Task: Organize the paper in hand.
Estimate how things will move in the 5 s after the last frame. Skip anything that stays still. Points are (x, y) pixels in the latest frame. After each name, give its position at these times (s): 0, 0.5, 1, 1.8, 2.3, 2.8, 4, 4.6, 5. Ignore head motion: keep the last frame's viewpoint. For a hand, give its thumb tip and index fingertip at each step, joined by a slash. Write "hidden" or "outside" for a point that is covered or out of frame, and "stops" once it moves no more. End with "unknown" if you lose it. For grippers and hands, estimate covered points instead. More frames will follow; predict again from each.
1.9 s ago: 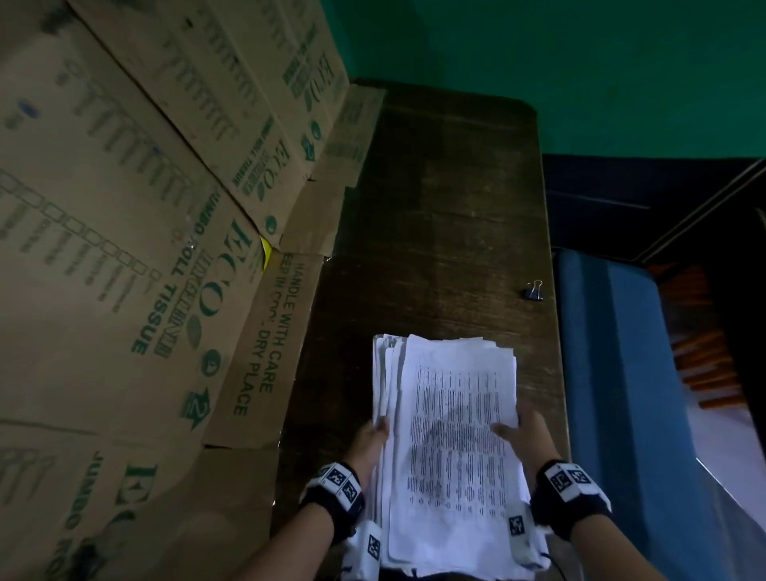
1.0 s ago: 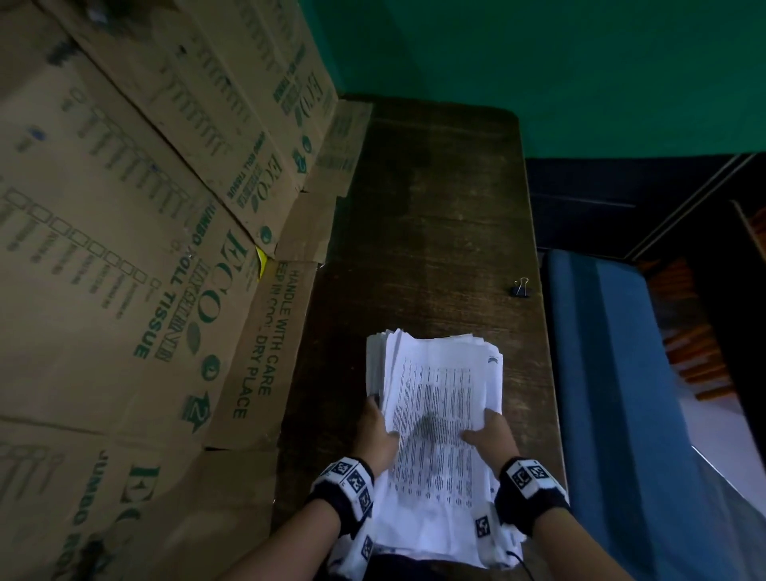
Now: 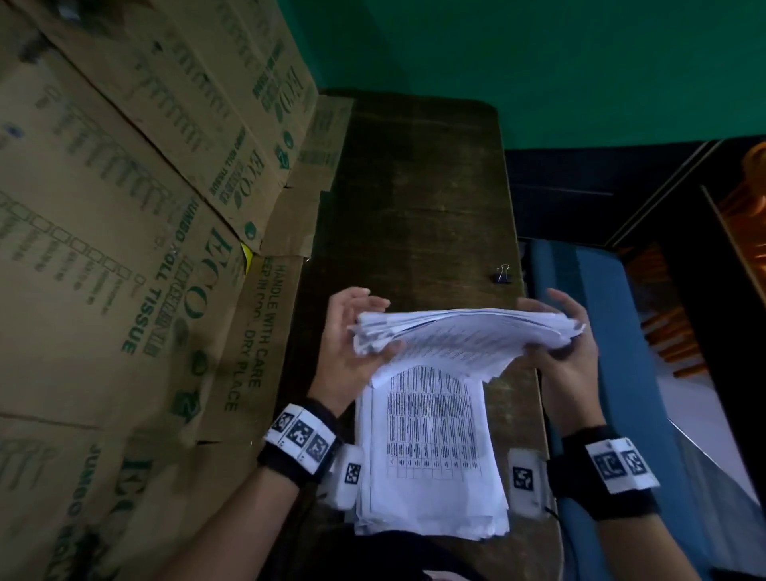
stack of printed white papers: (457, 340) (457, 322) (454, 321) (457, 340) (447, 321) (444, 332) (425, 422) (437, 350) (432, 361)
left hand: (404, 342)/(373, 300) (418, 326)/(416, 307) (399, 310)/(391, 294) (413, 339)/(401, 312) (400, 321)/(386, 289) (382, 368)/(373, 352) (394, 437)/(358, 422) (384, 396)/(383, 384) (380, 373)/(357, 338)
right hand: (520, 348)/(539, 304) (513, 327)/(505, 313) (527, 323)/(524, 303) (486, 371)/(483, 356) (468, 359)/(482, 329) (483, 357)/(483, 336) (454, 422)/(486, 413) (477, 387)/(474, 369) (494, 378)/(505, 333)

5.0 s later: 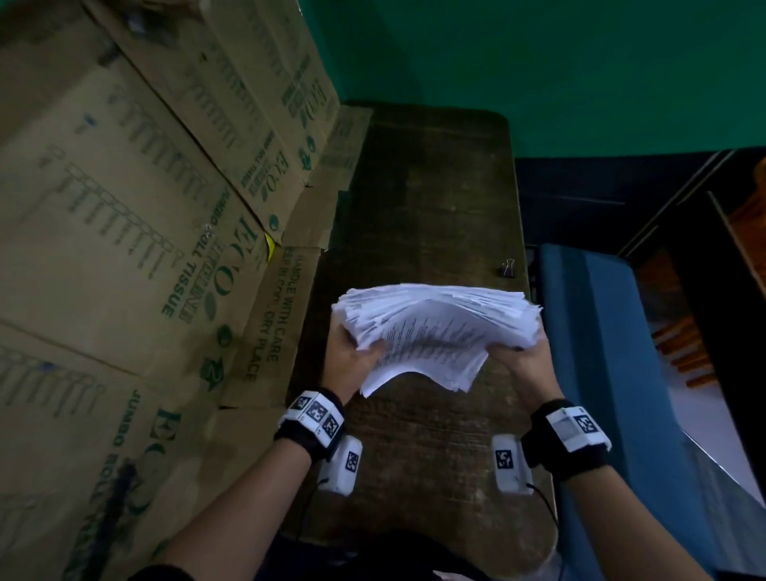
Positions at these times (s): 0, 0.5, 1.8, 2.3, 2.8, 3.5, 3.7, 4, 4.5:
stack of printed white papers: (434, 329) (427, 316) (420, 314) (431, 310) (418, 315) (391, 321) (389, 355) (384, 352) (386, 349)
left hand: (387, 338)/(367, 308) (382, 326)/(380, 296) (392, 310)/(390, 284) (394, 303)/(384, 281) (389, 299)/(387, 287) (313, 330)/(295, 317) (312, 352)/(294, 332) (306, 348)/(305, 330) (359, 325)/(356, 308)
right hand: (490, 345)/(502, 307) (469, 330)/(468, 301) (468, 311)/(448, 259) (466, 302)/(476, 290) (435, 298)/(439, 290) (463, 365)/(473, 363) (461, 381)/(469, 365) (461, 350)/(461, 345) (384, 323)/(359, 297)

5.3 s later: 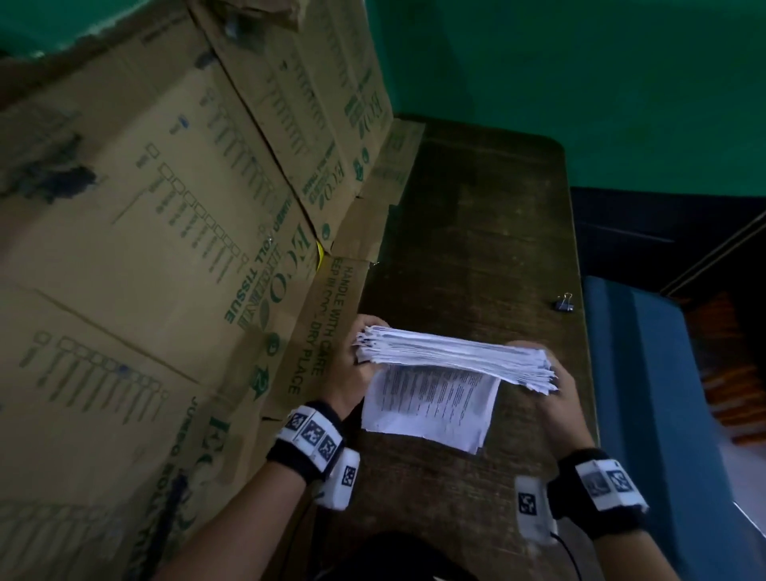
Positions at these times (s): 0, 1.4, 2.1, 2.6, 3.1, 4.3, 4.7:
stack of printed white papers: (443, 377) (473, 338) (440, 428) (438, 425) (434, 431) (367, 279) (477, 321)
left hand: (387, 353)/(383, 332) (414, 320)/(405, 297) (386, 382)/(392, 374) (383, 380)/(385, 377) (393, 386)/(390, 379) (316, 286)/(299, 258) (409, 337)/(413, 325)
right hand: (512, 375)/(513, 349) (521, 353)/(524, 337) (476, 427)/(481, 409) (432, 385)/(389, 363) (412, 390)/(389, 375) (440, 354)/(433, 328) (512, 330)/(523, 313)

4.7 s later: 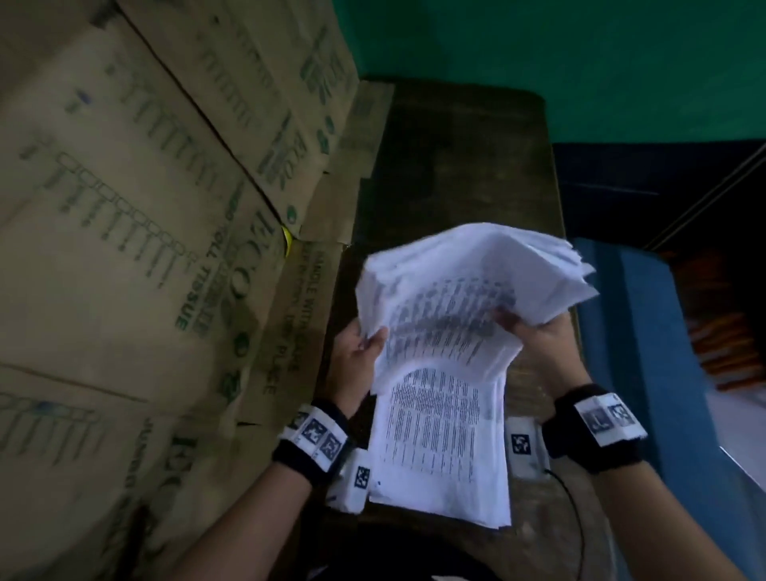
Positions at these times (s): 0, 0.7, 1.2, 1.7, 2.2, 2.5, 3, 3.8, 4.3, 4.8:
stack of printed white papers: (455, 305) (453, 332) (455, 337) (454, 336) (451, 330) (469, 333) (468, 350) (457, 336) stops
left hand: (383, 329)/(386, 314) (404, 321)/(389, 293) (415, 337)/(395, 306) (398, 327)/(385, 296) (385, 340)/(381, 298) (391, 348)/(382, 325) (347, 314)/(359, 315) (411, 359)/(394, 321) (400, 389)/(393, 361) (420, 360)/(404, 318)
right hand: (494, 313)/(505, 293) (532, 333)/(535, 287) (514, 347)/(528, 317) (514, 347)/(521, 318) (491, 339)/(493, 317) (507, 356)/(512, 339) (477, 357)/(484, 355) (508, 341)/(519, 307) (543, 334)/(547, 290) (518, 344)/(515, 315)

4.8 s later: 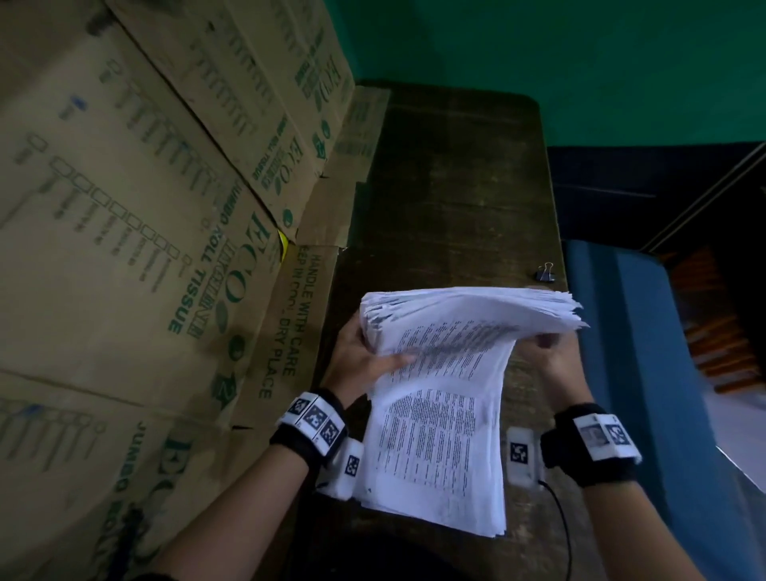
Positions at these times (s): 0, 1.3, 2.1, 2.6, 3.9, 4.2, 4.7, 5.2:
stack of printed white papers: (452, 339) (440, 417) (440, 418) (447, 405) (450, 385) (439, 419) (440, 419) (453, 356)
left hand: (414, 362)/(398, 321) (391, 409)/(380, 366) (390, 422)/(383, 385) (397, 414)/(395, 388) (389, 374)/(386, 349) (386, 400)/(386, 377) (409, 401)/(378, 380) (412, 368)/(393, 364)
right hand: (511, 345)/(507, 317) (487, 449)/(503, 430) (495, 426)/(500, 413) (494, 428)/(503, 418) (501, 391)/(501, 369) (483, 419)/(489, 397) (471, 411)/(500, 408) (493, 379)/(499, 371)

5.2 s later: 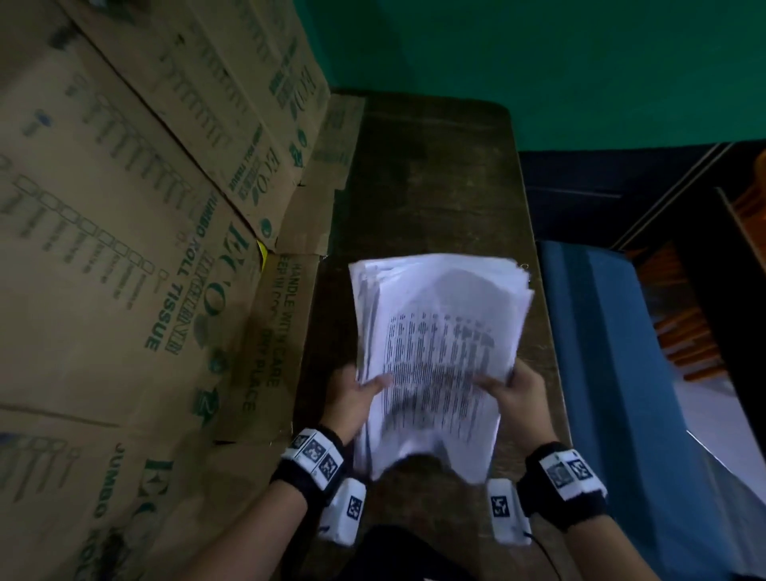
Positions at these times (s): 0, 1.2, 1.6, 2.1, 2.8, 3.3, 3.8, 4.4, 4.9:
stack of printed white papers: (436, 359) (435, 345) (443, 366) (445, 426) (434, 438) (439, 449) (456, 442) (438, 426) (438, 413)
left hand: (396, 373)/(378, 370) (371, 338)/(351, 319) (388, 346)/(365, 316) (377, 378)/(383, 365) (373, 378)/(377, 374) (384, 396)/(379, 387) (397, 408)/(386, 393) (372, 394)/(379, 397) (401, 397)/(381, 361)
right hand: (475, 381)/(481, 372) (486, 342)/(496, 318) (488, 349)/(494, 336) (477, 407)/(478, 391) (422, 367)/(375, 352) (424, 369)/(420, 377) (422, 360)/(420, 369) (389, 364)/(367, 328) (469, 397)/(485, 385)

